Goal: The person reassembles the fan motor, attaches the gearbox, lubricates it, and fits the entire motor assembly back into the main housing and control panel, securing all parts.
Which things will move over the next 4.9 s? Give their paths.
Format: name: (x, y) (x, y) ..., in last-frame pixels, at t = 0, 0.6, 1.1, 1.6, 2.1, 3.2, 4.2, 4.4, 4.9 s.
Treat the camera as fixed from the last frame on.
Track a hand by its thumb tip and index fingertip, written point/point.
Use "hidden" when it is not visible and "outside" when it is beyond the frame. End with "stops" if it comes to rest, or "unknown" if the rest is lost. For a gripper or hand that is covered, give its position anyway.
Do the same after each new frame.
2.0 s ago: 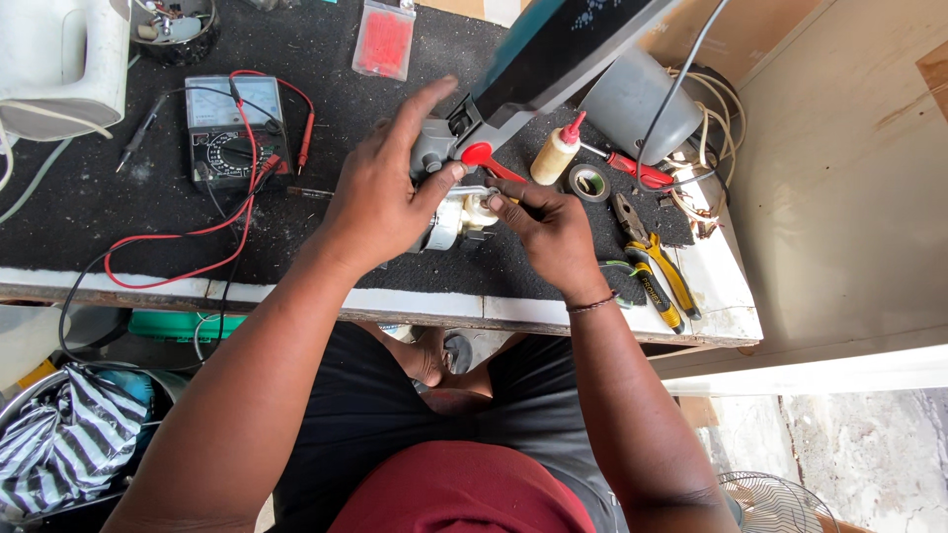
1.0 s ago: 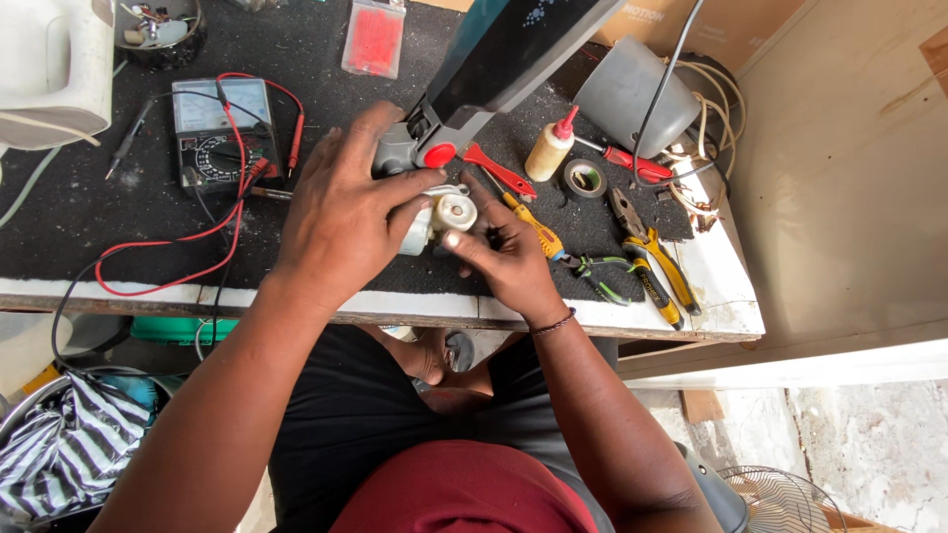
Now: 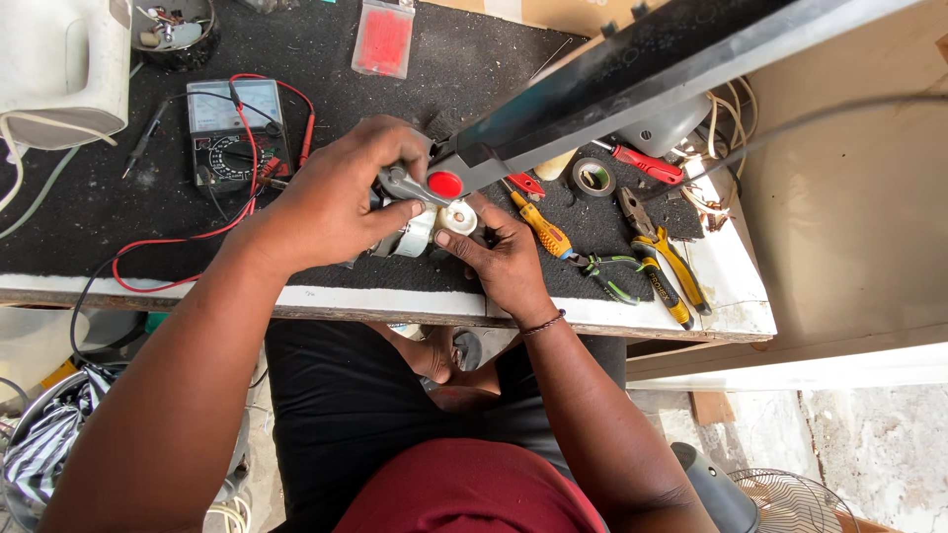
grey fan stand column with attached motor and gearbox: (456, 167) (452, 171) (445, 170) (443, 168) (460, 170) (451, 136) (440, 99) (437, 93) (414, 68)
left hand: (412, 207)/(414, 180) (447, 219)/(424, 142) (431, 217)/(439, 150) (431, 215)/(443, 149) (455, 208)/(429, 102) (444, 205)/(432, 73) (466, 148)/(429, 91) (464, 144)/(432, 83) (450, 106)/(406, 55)
right hand: (437, 237)/(441, 203) (442, 240)/(451, 207) (445, 240)/(458, 199) (443, 239)/(452, 195) (443, 242)/(447, 200) (526, 25)/outside unknown

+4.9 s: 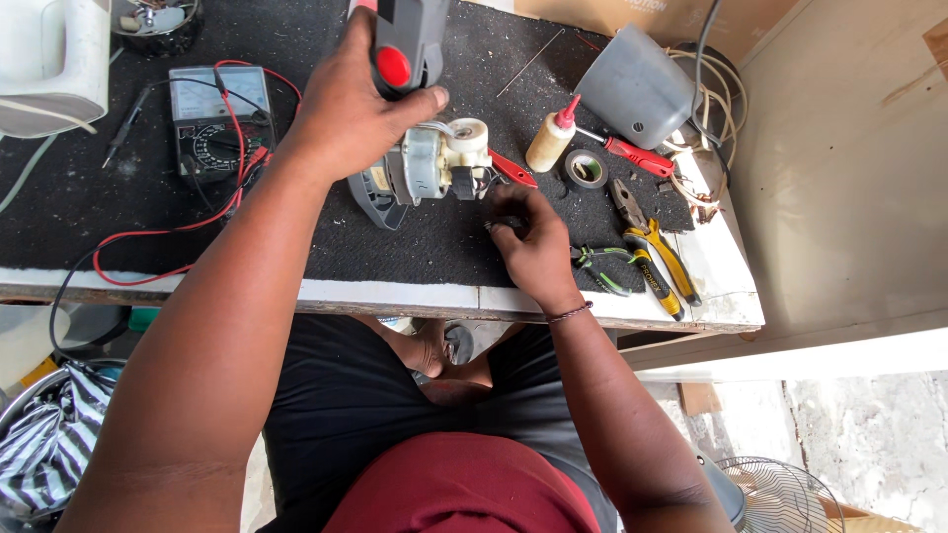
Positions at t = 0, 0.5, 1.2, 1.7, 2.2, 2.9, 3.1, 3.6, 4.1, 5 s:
grey fan stand column with attached motor and gearbox: (404, 56) (400, 53) (388, 53) (396, 58) (442, 92) (455, 108) (452, 108) (445, 108) stops
small metal screw: (487, 225) (479, 189) (474, 185) (481, 223) stops
left hand: (441, 95)/(396, 43) (437, 93)/(389, 41) (430, 92)/(375, 46) (437, 93)/(380, 53) (390, 106)/(409, 63) (327, 174)/(335, 178) (316, 148)/(318, 192) (327, 170)/(331, 165) (318, 154)/(322, 193) (320, 165)/(325, 165)
right hand: (496, 228)/(496, 195) (477, 193)/(478, 195) (477, 191)/(471, 193) (488, 122)/(520, 52) (429, 63)/(414, 49) (451, 80)/(431, 71) (447, 80)/(429, 69) (437, 80)/(426, 72) (431, 81)/(425, 69) (433, 79)/(418, 69)

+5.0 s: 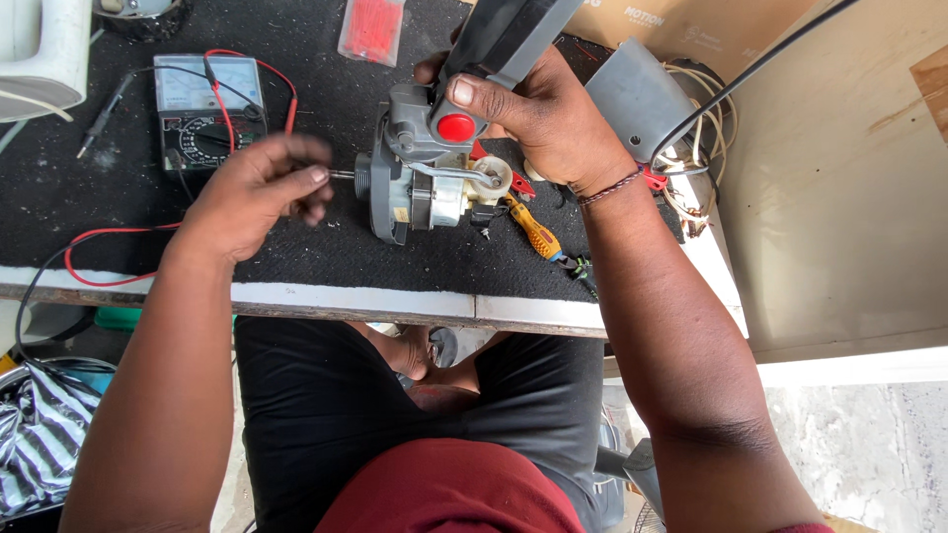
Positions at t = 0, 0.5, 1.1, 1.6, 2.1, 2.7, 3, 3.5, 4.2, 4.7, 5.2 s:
left hand: (320, 166)/(326, 166) (316, 145)/(324, 188) (325, 171)/(328, 157) (323, 148)/(328, 181) (316, 143)/(320, 187) (321, 158)/(326, 164) (321, 157)/(323, 159) (315, 143)/(327, 182) (324, 150)/(324, 197) (328, 168)/(328, 163) (449, 170)/(402, 24)

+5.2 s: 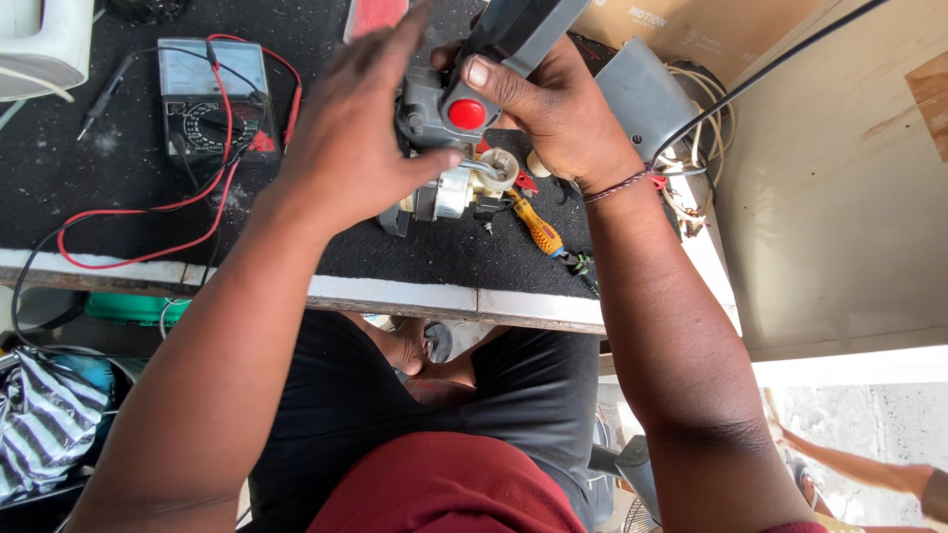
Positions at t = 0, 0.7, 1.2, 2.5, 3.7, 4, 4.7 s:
grey fan stand column with attached motor and gearbox: (468, 104) (475, 97) (474, 93) (484, 116) (470, 95) (475, 108) (477, 114)
left hand: (457, 158)/(416, 7) (483, 151)/(426, 71) (483, 144)/(419, 73) (483, 172)/(433, 87) (466, 158)/(427, 74) (475, 155)/(456, 44) (477, 222)/(474, 170)
right hand: (468, 69)/(441, 56) (486, 200)/(490, 157) (496, 178)/(489, 170) (513, 190)/(509, 180) (446, 240)/(490, 185) stops

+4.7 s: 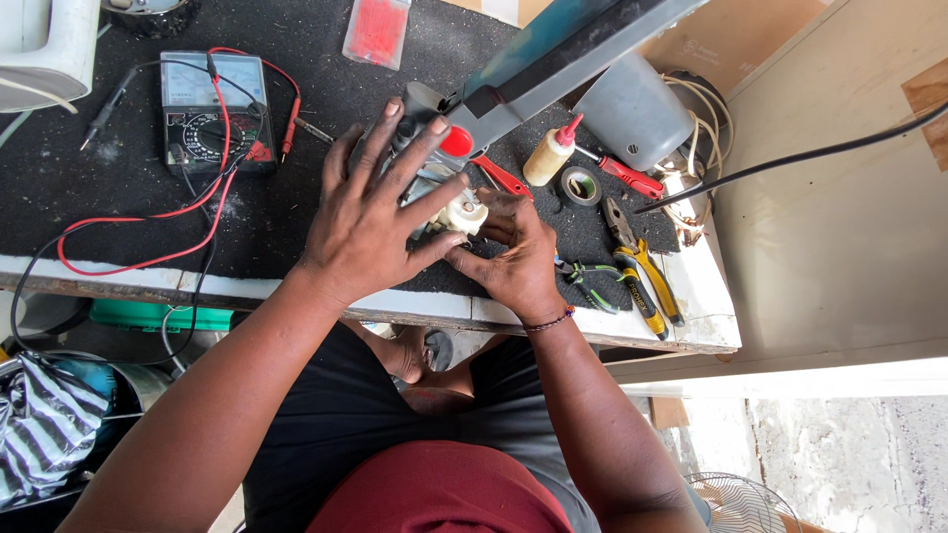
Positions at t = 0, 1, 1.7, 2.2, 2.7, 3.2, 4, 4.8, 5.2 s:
small metal screw: hidden hidden (517, 198) (481, 191) (476, 191) stops
left hand: (469, 234)/(466, 183) (469, 228)/(442, 165) (466, 224)/(441, 165) (465, 220)/(441, 168) (465, 221)/(439, 168) (462, 222)/(436, 165) stops
right hand: (446, 251)/(482, 201) (528, 216)/(520, 208) (519, 205)/(523, 192) (489, 199)/(482, 184) (485, 202)/(478, 184) (486, 199)/(479, 185) (484, 199)/(477, 185) stops

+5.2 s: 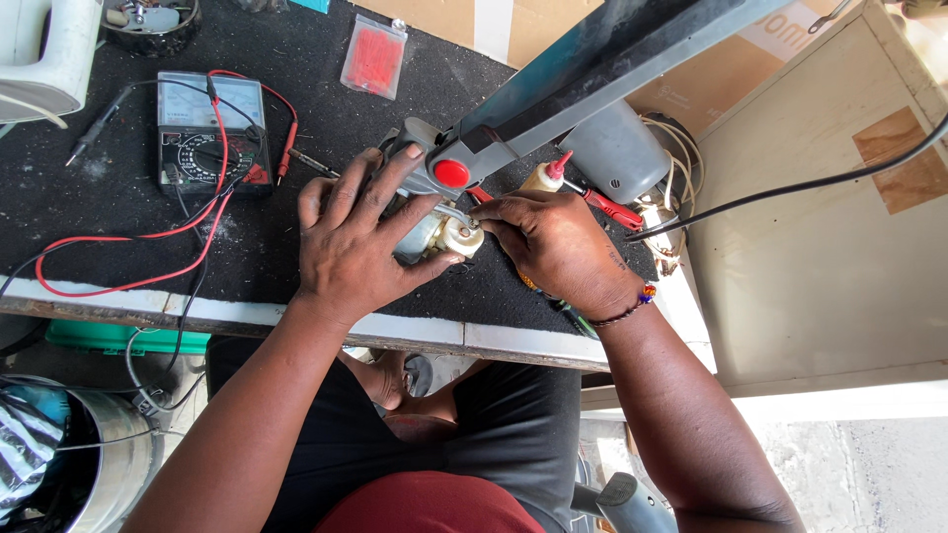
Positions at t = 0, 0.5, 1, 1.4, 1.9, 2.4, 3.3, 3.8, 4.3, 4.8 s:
grey fan stand column with attached motor and gearbox: (464, 158) (464, 167) (482, 195) stops
small metal screw: (472, 219) (476, 221) (478, 228) (482, 237) (480, 234) (480, 233) (473, 233) (473, 234) hidden hidden
left hand: (463, 250)/(435, 194) (463, 251)/(437, 197) (469, 255)/(449, 208) (454, 238)/(448, 212) (457, 231)/(449, 223) stops
right hand: (483, 223)/(471, 214) (482, 222)/(476, 213) (480, 224)/(472, 215) (480, 231)/(483, 226) (485, 232)/(488, 229) (483, 238)/(491, 227) (489, 243)/(478, 230) (482, 241)/(482, 231) (474, 248)/(485, 238) (480, 250)/(485, 236)

